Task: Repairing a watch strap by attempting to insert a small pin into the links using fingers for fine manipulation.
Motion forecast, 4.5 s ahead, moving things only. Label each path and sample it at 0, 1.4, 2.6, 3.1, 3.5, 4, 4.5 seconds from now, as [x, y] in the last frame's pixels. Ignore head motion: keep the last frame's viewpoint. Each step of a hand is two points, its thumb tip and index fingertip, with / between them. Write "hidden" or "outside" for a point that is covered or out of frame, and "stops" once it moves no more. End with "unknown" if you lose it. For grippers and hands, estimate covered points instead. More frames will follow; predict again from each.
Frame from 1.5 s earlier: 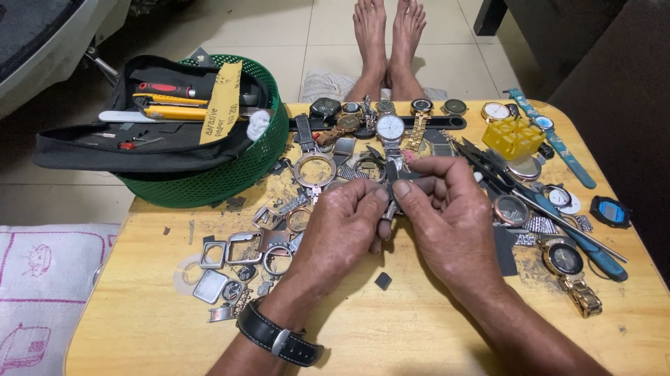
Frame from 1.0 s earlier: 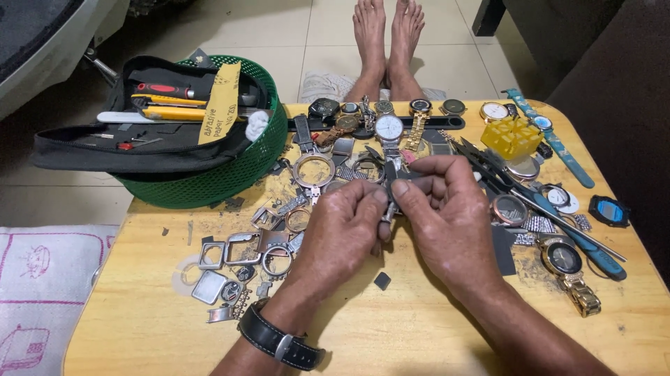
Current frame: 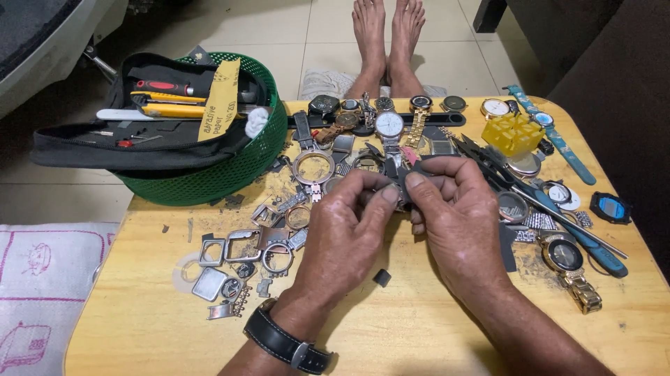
left hand: [391, 199]/[393, 195] [396, 203]/[398, 205] [400, 201]/[405, 204] [395, 200]/[398, 204] [397, 201]/[399, 205] [393, 200]/[397, 204] [387, 195]/[393, 200]

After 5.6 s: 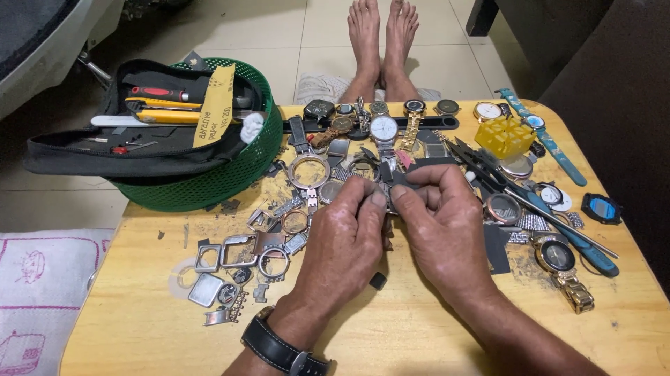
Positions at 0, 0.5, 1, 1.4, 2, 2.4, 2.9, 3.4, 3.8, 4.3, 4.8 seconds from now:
silver metal watch strap: [387, 198] [387, 199] [393, 203] [390, 198] [393, 201] [385, 199] [383, 205] [398, 211] [389, 202] stops
left hand: [381, 201]/[386, 205] [383, 202]/[386, 209] [382, 198]/[388, 206] [385, 202]/[390, 201] [387, 209]/[397, 201] [375, 196]/[385, 197] [378, 197]/[389, 204] [390, 211]/[401, 194] [383, 202]/[387, 199] [382, 204]/[381, 201] [388, 209]/[387, 208]
right hand: [400, 198]/[408, 178] [399, 194]/[407, 177] [412, 183]/[421, 167] [404, 193]/[410, 176] [406, 193]/[411, 176] [397, 199]/[400, 183] [391, 204]/[387, 185] [403, 194]/[398, 174] [400, 196]/[402, 179] [395, 199]/[409, 175] [398, 196]/[410, 171]

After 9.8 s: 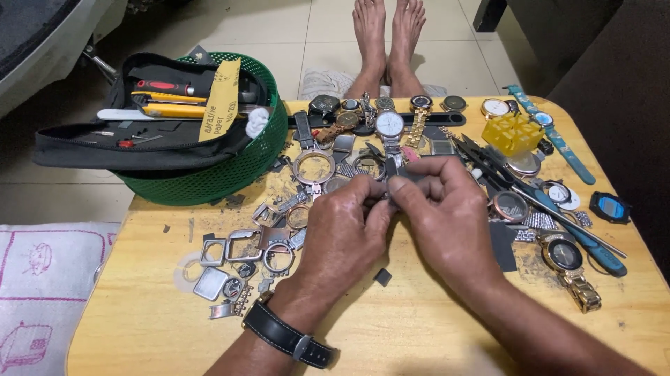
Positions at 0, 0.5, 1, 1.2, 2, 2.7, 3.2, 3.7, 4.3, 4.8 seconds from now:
small dark sandpaper piece: [401, 179] [382, 180] [386, 178] [390, 176] [390, 179] [387, 181] [385, 187] stops
left hand: [389, 209]/[389, 205] [381, 201]/[381, 195] [381, 197]/[384, 194] [381, 198]/[383, 194] [380, 201]/[383, 195] [375, 201]/[380, 193] [375, 205]/[381, 198] stops
right hand: [400, 191]/[407, 173] [387, 185]/[392, 170] [398, 175]/[394, 169] [399, 176]/[393, 171] [404, 176]/[397, 172] [397, 179]/[390, 173] [395, 184]/[390, 176] stops

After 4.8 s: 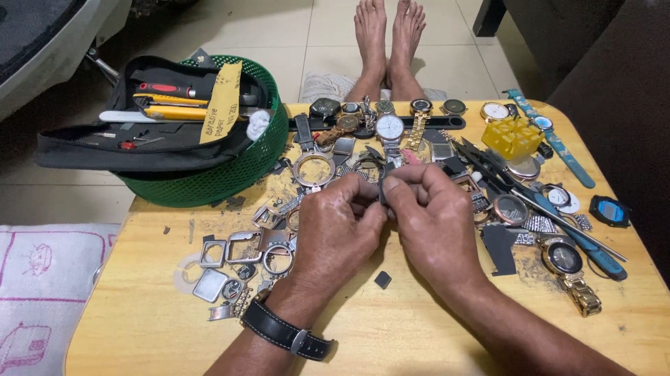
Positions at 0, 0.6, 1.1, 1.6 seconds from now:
silver metal watch strap: [380, 203] [381, 183] stops
small dark sandpaper piece: [384, 188] [394, 200] [402, 209] [402, 209]
blue-handled toothbrush: [565, 227] [565, 227] [534, 200] [522, 175]
left hand: [375, 207]/[381, 200] [374, 189]/[372, 183] [388, 185]/[381, 187] [388, 188]/[383, 189]
right hand: [398, 187]/[391, 179] [396, 198]/[396, 186] [539, 187]/[560, 192] [532, 168]/[545, 187]

